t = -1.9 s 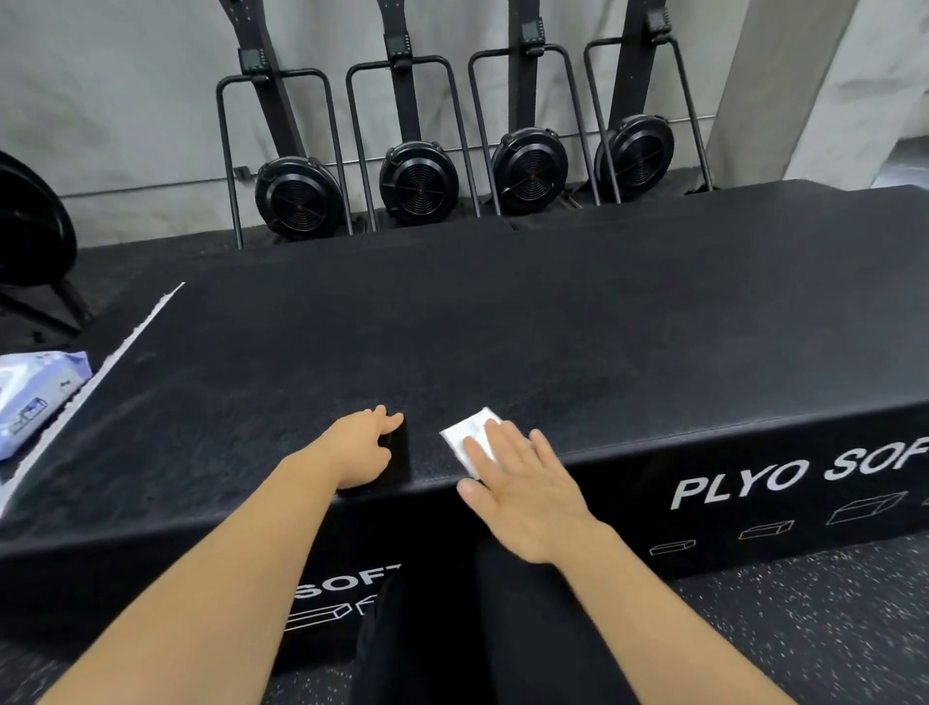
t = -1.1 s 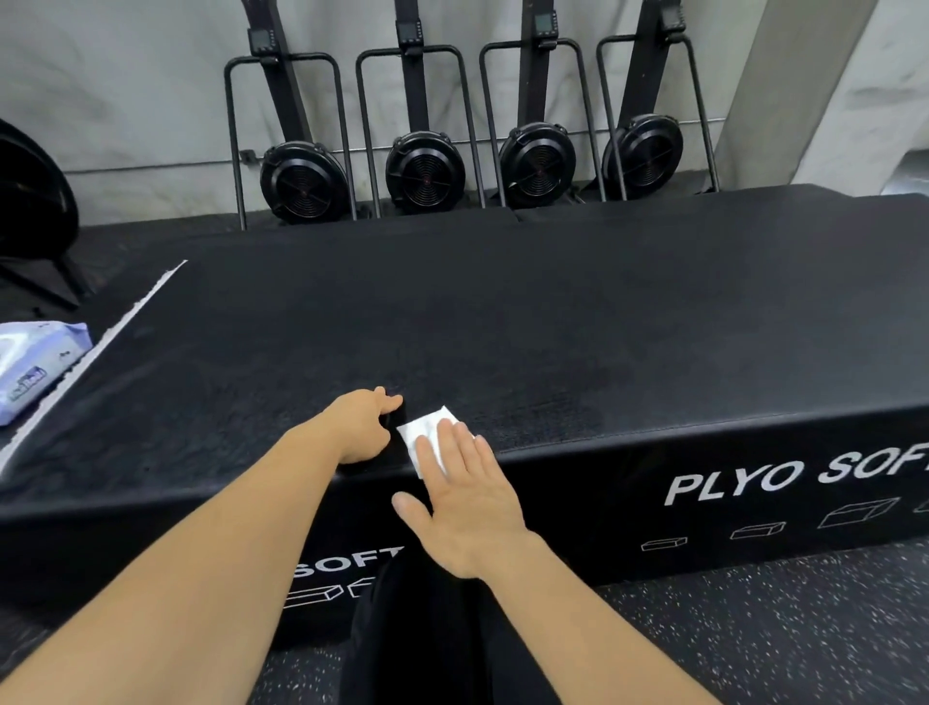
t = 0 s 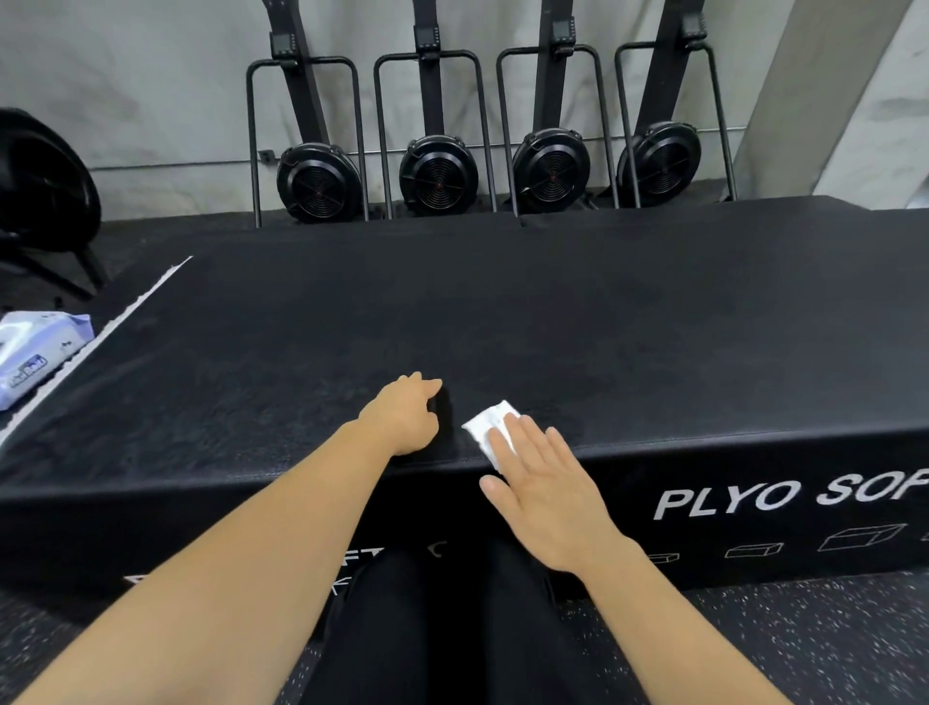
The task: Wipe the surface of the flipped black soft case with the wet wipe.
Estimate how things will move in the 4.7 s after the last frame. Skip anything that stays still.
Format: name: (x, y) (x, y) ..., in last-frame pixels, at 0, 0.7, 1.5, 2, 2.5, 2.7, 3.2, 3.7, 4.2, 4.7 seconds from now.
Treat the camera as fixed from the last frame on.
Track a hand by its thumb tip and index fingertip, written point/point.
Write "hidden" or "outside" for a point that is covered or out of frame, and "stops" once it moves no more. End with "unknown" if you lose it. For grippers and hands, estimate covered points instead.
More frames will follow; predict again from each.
white folded wet wipe: (493, 429) (571, 415) (617, 389) (499, 395) (621, 367) (528, 384) (612, 347) (524, 360) (610, 327) (509, 331)
left hand: (425, 411)/(436, 372) (427, 412)/(447, 377) (426, 412)/(446, 377) (429, 412)/(444, 376) (426, 413)/(444, 378) (426, 412)/(444, 377) (429, 413)/(444, 378) (427, 413)/(446, 379) (471, 384)/(438, 324) (470, 391)/(436, 328)
right hand: (487, 474)/(491, 420) (532, 451)/(566, 407) (585, 411)/(607, 386) (494, 428)/(492, 391) (590, 387)/(609, 366) (497, 416)/(521, 379) (603, 369)/(605, 356) (498, 390)/(516, 358) (600, 349)/(601, 331) (480, 359)/(505, 329)

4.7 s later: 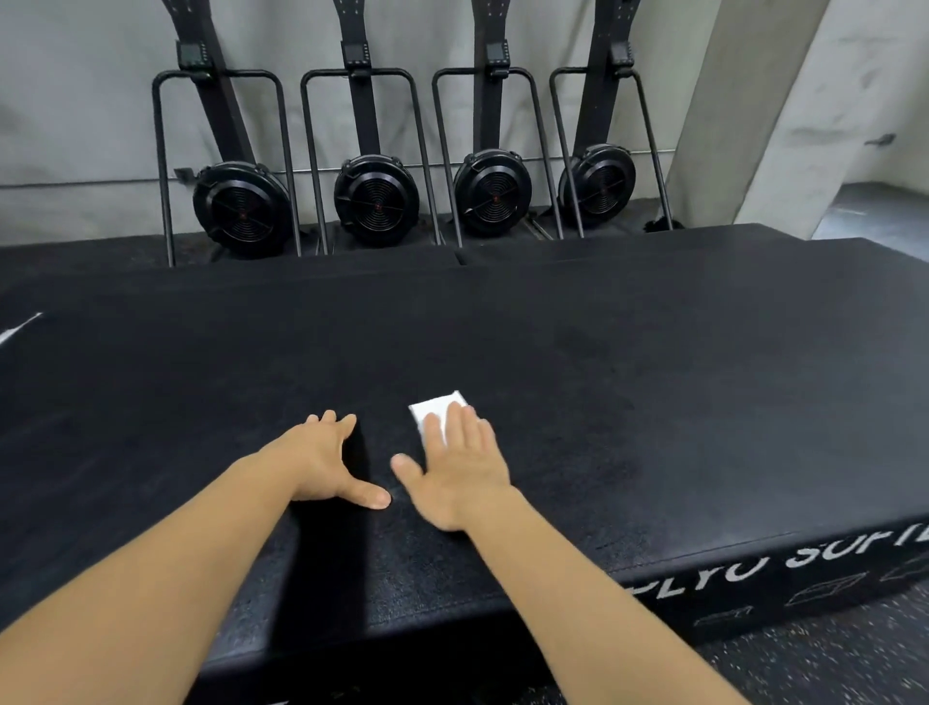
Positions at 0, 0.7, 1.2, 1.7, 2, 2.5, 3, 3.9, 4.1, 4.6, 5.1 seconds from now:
white folded wet wipe: (438, 413) (549, 371) (450, 378) (520, 358) (418, 383) (536, 339) (425, 377) (436, 344) (469, 328) (502, 309) (436, 313)
left hand: (389, 502)/(349, 408) (389, 503)/(352, 408) (389, 501)/(353, 407) (389, 503)/(353, 407) (390, 502)/(354, 405) (389, 503)/(353, 407) (387, 454)/(354, 413) (394, 322)/(377, 305) (394, 329)/(378, 315) stops
right hand: (401, 455)/(434, 406) (509, 389)/(545, 367) (443, 404)/(443, 378) (482, 377)/(514, 352) (391, 418)/(409, 382) (517, 356)/(530, 337) (406, 414)/(418, 376) (422, 370)/(429, 342) (461, 350)/(463, 326) (470, 323)/(496, 305) (430, 327)/(431, 312)

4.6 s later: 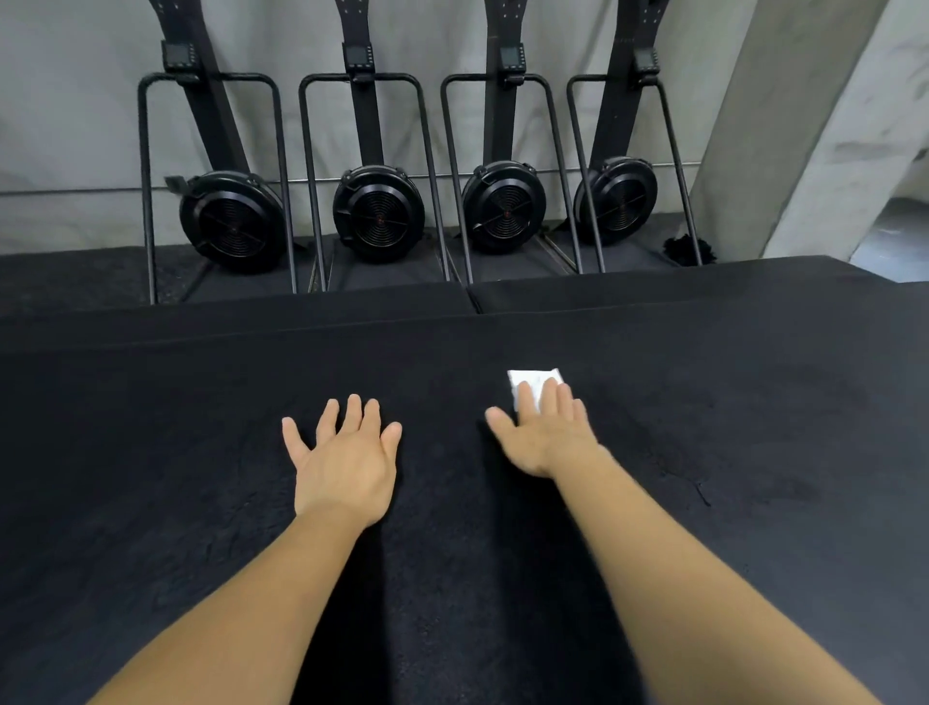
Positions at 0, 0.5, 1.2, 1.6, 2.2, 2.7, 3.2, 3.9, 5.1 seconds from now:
white folded wet wipe: (536, 388) (445, 395) (466, 381) (458, 362) (481, 363) (491, 338) (466, 334) (527, 315) (473, 354)
left hand: (387, 422)/(368, 395) (383, 421)/(369, 393) (384, 421)/(369, 393) (384, 423)/(369, 394) (386, 422)/(369, 393) (396, 421)/(391, 381) stops
right hand: (493, 410)/(526, 378) (438, 420)/(439, 390) (435, 408)/(455, 376) (450, 383)/(449, 361) (446, 385)/(471, 355) (480, 357)/(481, 341) (437, 351)/(458, 332) (511, 322)/(521, 317) (455, 377)/(461, 350)

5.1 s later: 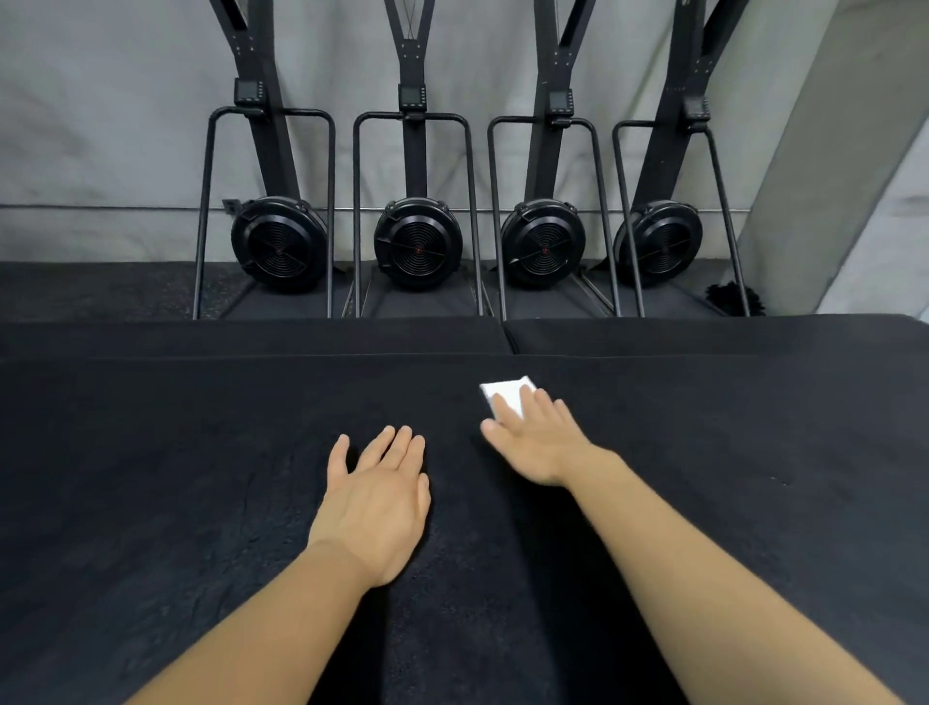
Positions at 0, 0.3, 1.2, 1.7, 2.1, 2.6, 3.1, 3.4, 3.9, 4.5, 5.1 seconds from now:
white folded wet wipe: (508, 397) (481, 434) (576, 414) (564, 422) (574, 413) (606, 420) (589, 382) (678, 355) (618, 381) (693, 356) (597, 410)
left hand: (420, 468)/(417, 423) (420, 467)/(418, 423) (420, 468)/(418, 426) (420, 468)/(418, 425) (422, 473)/(415, 428) (573, 444)/(554, 413) (577, 451)/(558, 416) stops
right hand: (487, 421)/(494, 392) (475, 471)/(471, 429) (555, 438)/(558, 408) (559, 451)/(552, 416) (567, 448)/(562, 410) (589, 450)/(589, 416) (577, 407)/(566, 385) (659, 368)/(658, 364) (592, 404)/(591, 379) (669, 362)/(668, 360) (591, 439)/(571, 410)

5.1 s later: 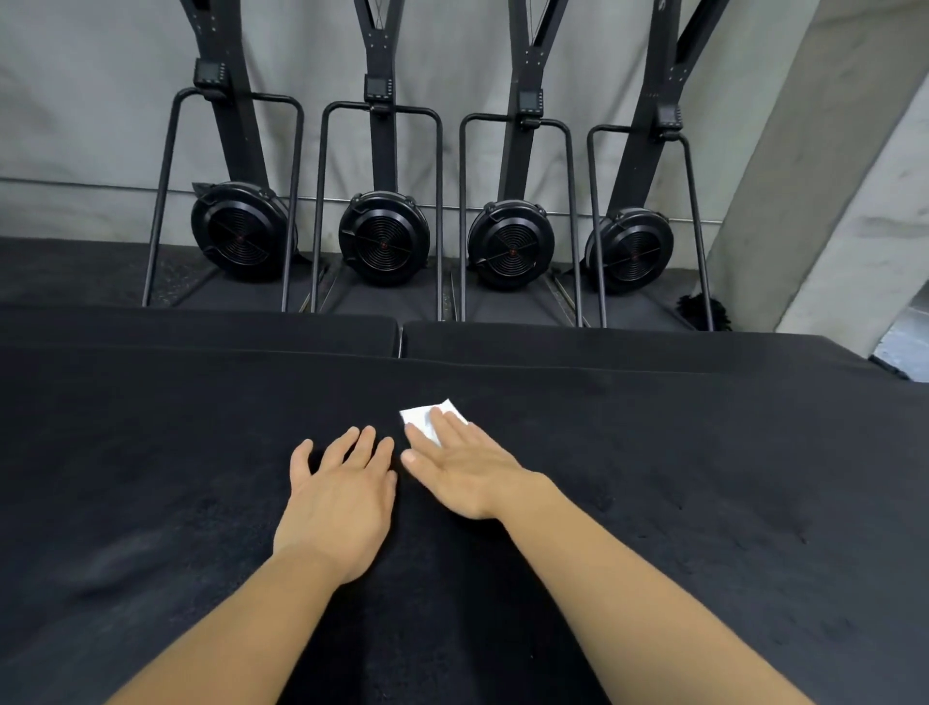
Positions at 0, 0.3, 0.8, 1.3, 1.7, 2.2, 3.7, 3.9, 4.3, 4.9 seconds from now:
white folded wet wipe: (431, 422) (517, 398) (467, 429) (502, 414) (542, 413) (446, 476) (580, 442) (540, 464) (415, 553) (583, 474)
right hand: (410, 452)/(411, 420) (496, 421)/(497, 398) (431, 461)/(443, 425) (482, 440)/(481, 413) (504, 431)/(518, 408) (425, 521)/(426, 473) (553, 469)/(555, 450) (493, 500)/(517, 456) (376, 629)/(386, 544) (542, 507)/(556, 465)

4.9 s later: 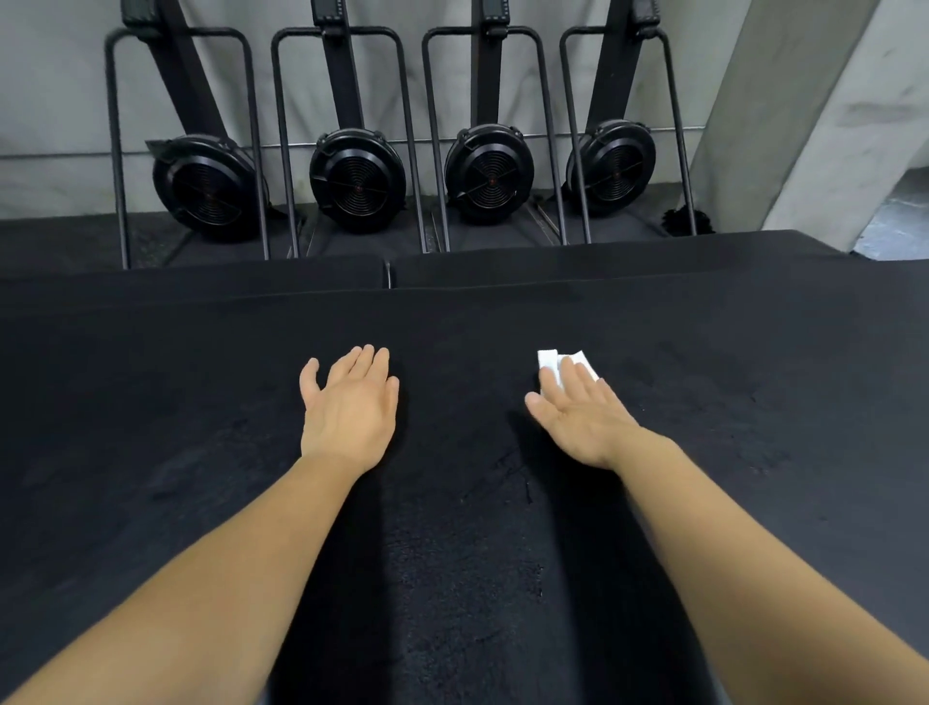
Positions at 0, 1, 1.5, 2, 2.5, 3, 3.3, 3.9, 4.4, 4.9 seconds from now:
white folded wet wipe: (565, 368) (586, 397) (421, 526) (557, 425) (456, 541) (557, 472) (604, 458) (417, 639) (600, 503) (429, 694)
left hand: (385, 376)/(377, 346) (367, 514)/(353, 467) (368, 514)/(354, 472) (360, 516)/(353, 462) (361, 515)/(353, 465) (358, 515)/(350, 462) (357, 516)/(350, 465) (326, 633)/(302, 591) (333, 641)/(304, 573) (334, 648)/(303, 602)
right hand: (530, 397)/(542, 365) (552, 429)/(561, 413) (372, 604)/(400, 518) (533, 462)/(529, 429) (407, 626)/(431, 530) (532, 523)/(527, 465) (559, 501)/(572, 446) outside/(393, 623) (561, 553)/(563, 503) outside/(399, 669)

